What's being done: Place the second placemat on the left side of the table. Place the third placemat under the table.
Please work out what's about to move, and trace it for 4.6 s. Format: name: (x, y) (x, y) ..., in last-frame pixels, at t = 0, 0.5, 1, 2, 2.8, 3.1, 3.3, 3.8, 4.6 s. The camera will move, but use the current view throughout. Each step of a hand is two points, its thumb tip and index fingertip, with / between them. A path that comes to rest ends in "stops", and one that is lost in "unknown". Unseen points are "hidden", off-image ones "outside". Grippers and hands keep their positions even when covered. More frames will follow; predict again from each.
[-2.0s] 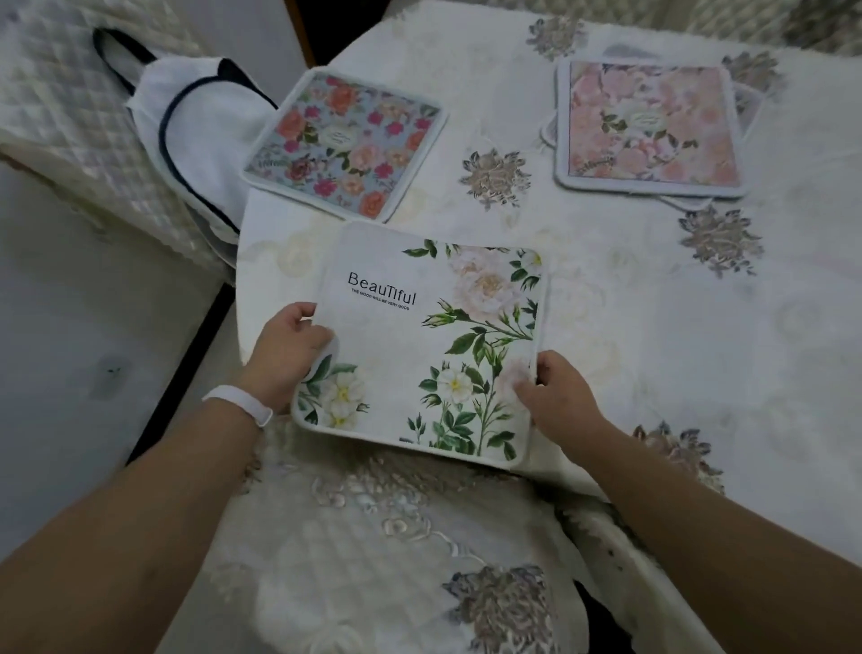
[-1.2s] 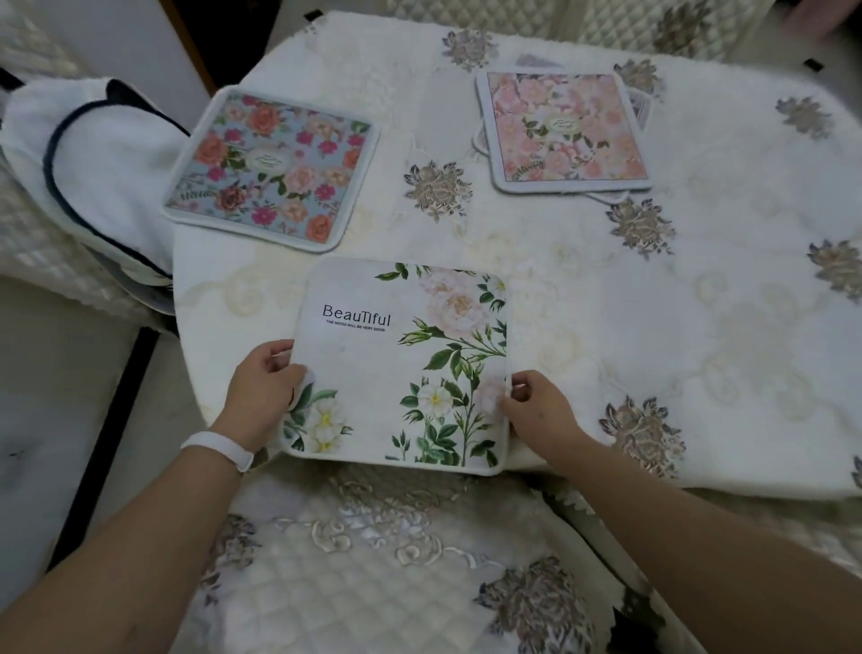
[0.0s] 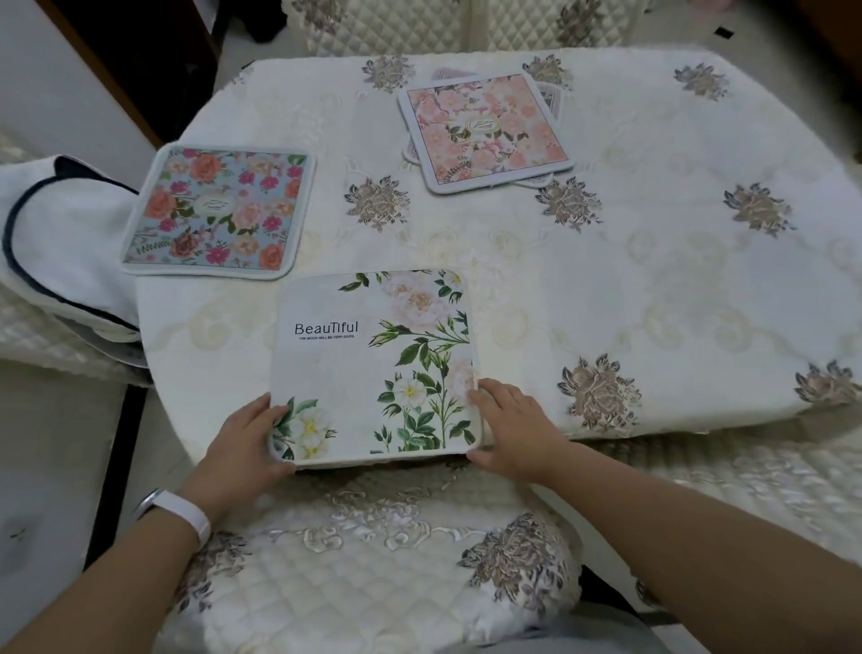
white 'Beautiful' floral placemat: (374, 365) (358, 354) stops
left hand: (298, 471)/(280, 404) (411, 399)/(400, 362) (617, 380)/(594, 348) outside/(836, 293) outside outside outside outside outside
right hand: (467, 451)/(471, 388) (529, 389)/(525, 362) (730, 370)/(707, 347) outside outside outside outside outside outside

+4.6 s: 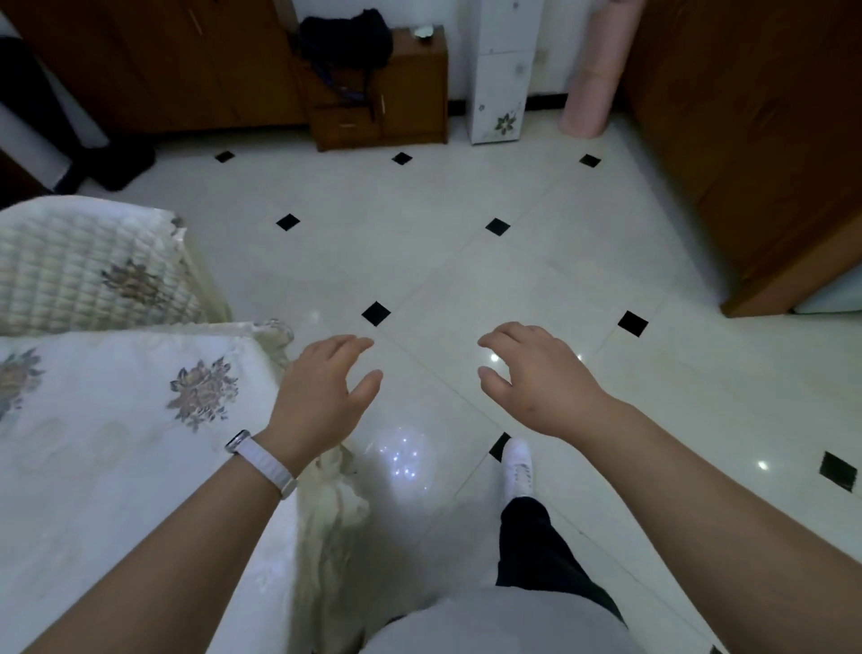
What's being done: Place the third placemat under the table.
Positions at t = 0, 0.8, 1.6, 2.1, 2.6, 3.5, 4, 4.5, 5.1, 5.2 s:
left hand: (374, 374)/(368, 346) (341, 200)/(324, 199) (163, 151)/(155, 157) (117, 138)/(107, 145) (44, 87)/(26, 96) outside outside outside outside outside
right hand: (485, 366)/(484, 341) (421, 167)/(409, 161) (224, 113)/(219, 112) (150, 104)/(145, 108) (75, 70)/(65, 79) outside outside outside outside outside

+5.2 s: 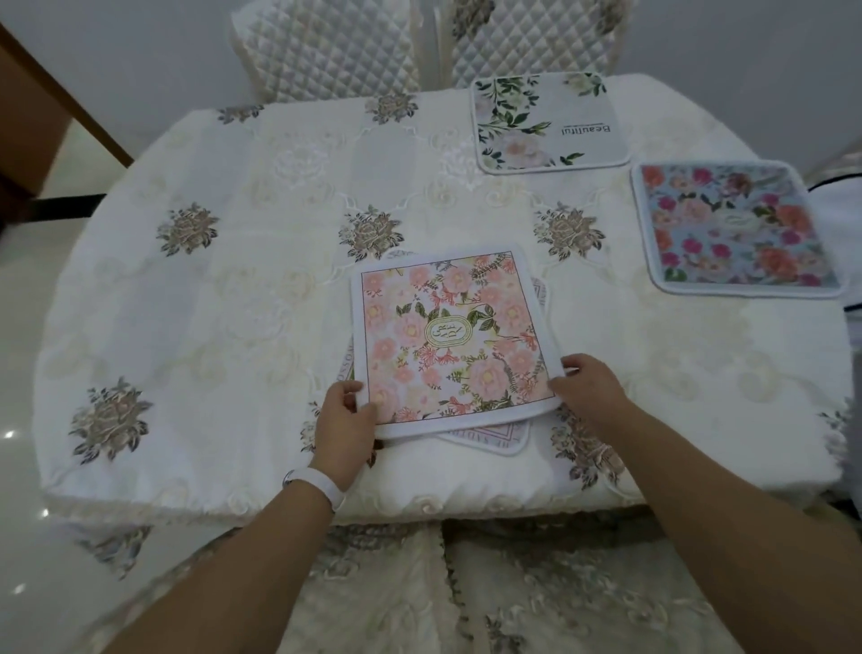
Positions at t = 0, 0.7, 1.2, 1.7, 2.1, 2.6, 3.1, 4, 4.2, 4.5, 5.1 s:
pink floral placemat: (451, 337) (435, 383) (409, 400) (364, 416) (289, 445) (51, 549) outside outside outside outside outside
left hand: (371, 401)/(363, 387) (401, 466)/(397, 458) (351, 481)/(351, 453) (270, 479)/(277, 464) (158, 552)/(161, 531) outside outside outside outside outside outside
right hand: (555, 382)/(558, 366) (470, 499)/(473, 486) (518, 415)/(518, 408) (476, 449)/(480, 434) (419, 502)/(416, 458) (194, 569)/(190, 526) outside outside outside outside outside

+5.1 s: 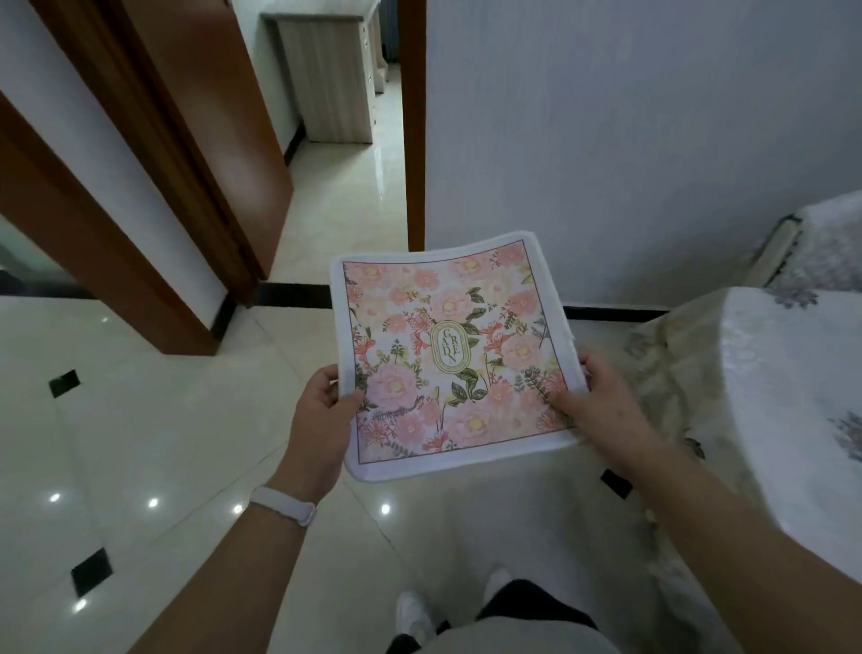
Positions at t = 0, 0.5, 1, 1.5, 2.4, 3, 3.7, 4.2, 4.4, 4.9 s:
pink floral placemat: (453, 351) (502, 277) (595, 185) (637, 154) (804, 150) outside outside outside outside outside
left hand: (357, 392)/(360, 371) (433, 287)/(437, 272) (530, 186)/(534, 173) (580, 139)/(589, 127) (752, 120)/(767, 113) outside outside outside outside outside
right hand: (549, 392)/(552, 362) (571, 316)/(577, 298) (653, 219)/(664, 204) (671, 186)/(685, 180) (816, 178)/(838, 171) outside outside outside (861, 295)/outside (854, 293)/(850, 316)

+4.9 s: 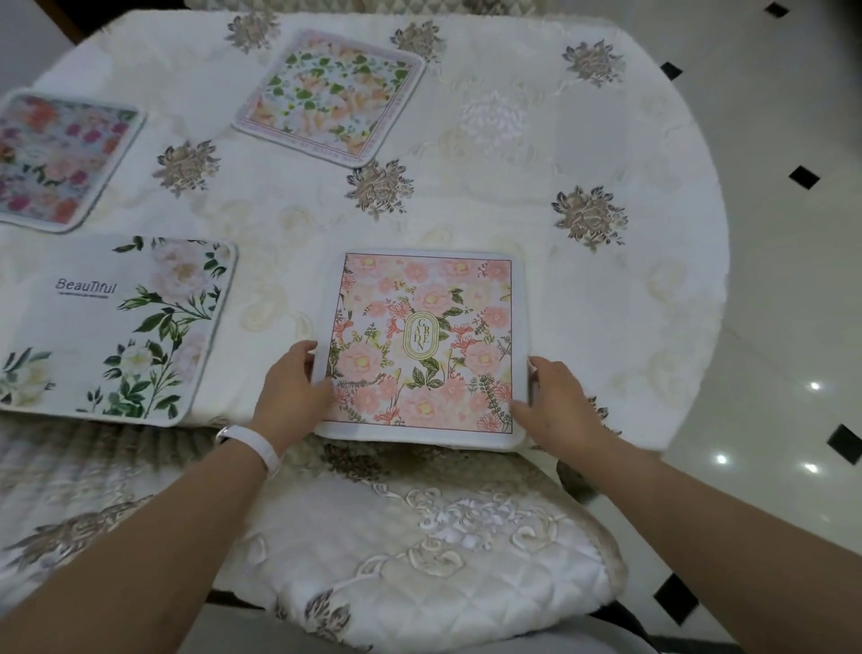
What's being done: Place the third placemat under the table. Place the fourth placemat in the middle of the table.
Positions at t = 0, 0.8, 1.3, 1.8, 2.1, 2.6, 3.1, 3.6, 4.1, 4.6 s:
left hand: (333, 377)/(317, 343) (337, 433)/(322, 361) (355, 392)/(344, 364) (532, 389)/(514, 335) (788, 369)/(741, 312) outside outside outside/(851, 5) outside outside
right hand: (510, 403)/(522, 372) (492, 438)/(514, 373) (510, 393)/(520, 363) (652, 379)/(647, 330) outside/(860, 335) outside outside outside outside outside

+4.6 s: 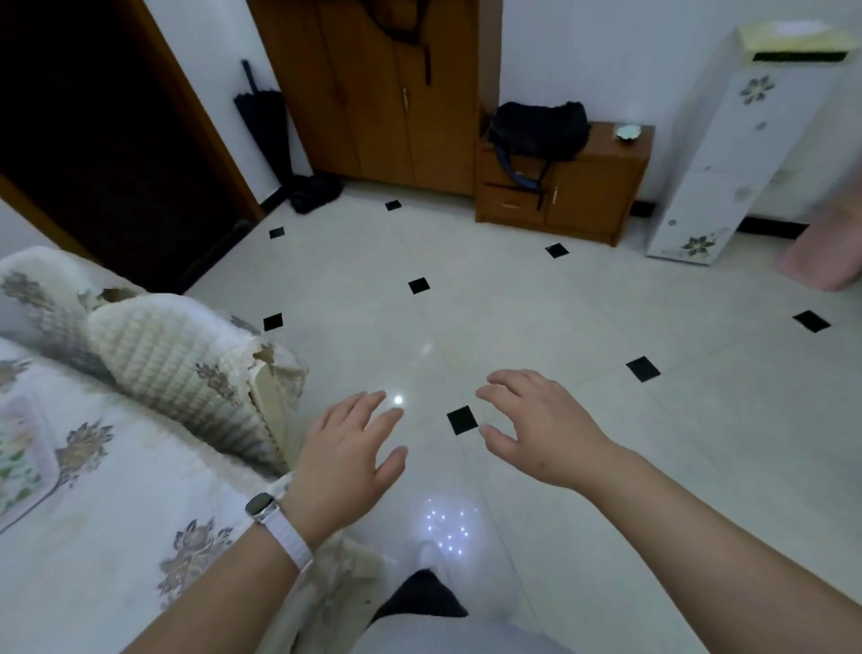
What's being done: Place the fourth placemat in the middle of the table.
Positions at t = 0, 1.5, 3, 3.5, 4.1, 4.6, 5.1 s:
peach flower and green leaf placemat with lettered border: (19, 461) (19, 461) (19, 461) (19, 461) outside outside outside
left hand: (397, 451)/(391, 420) (272, 163)/(261, 167) outside outside (3, 483)/(3, 515) (6, 460)/outside outside
right hand: (487, 428)/(484, 401) (305, 131)/(296, 144) outside outside outside outside outside

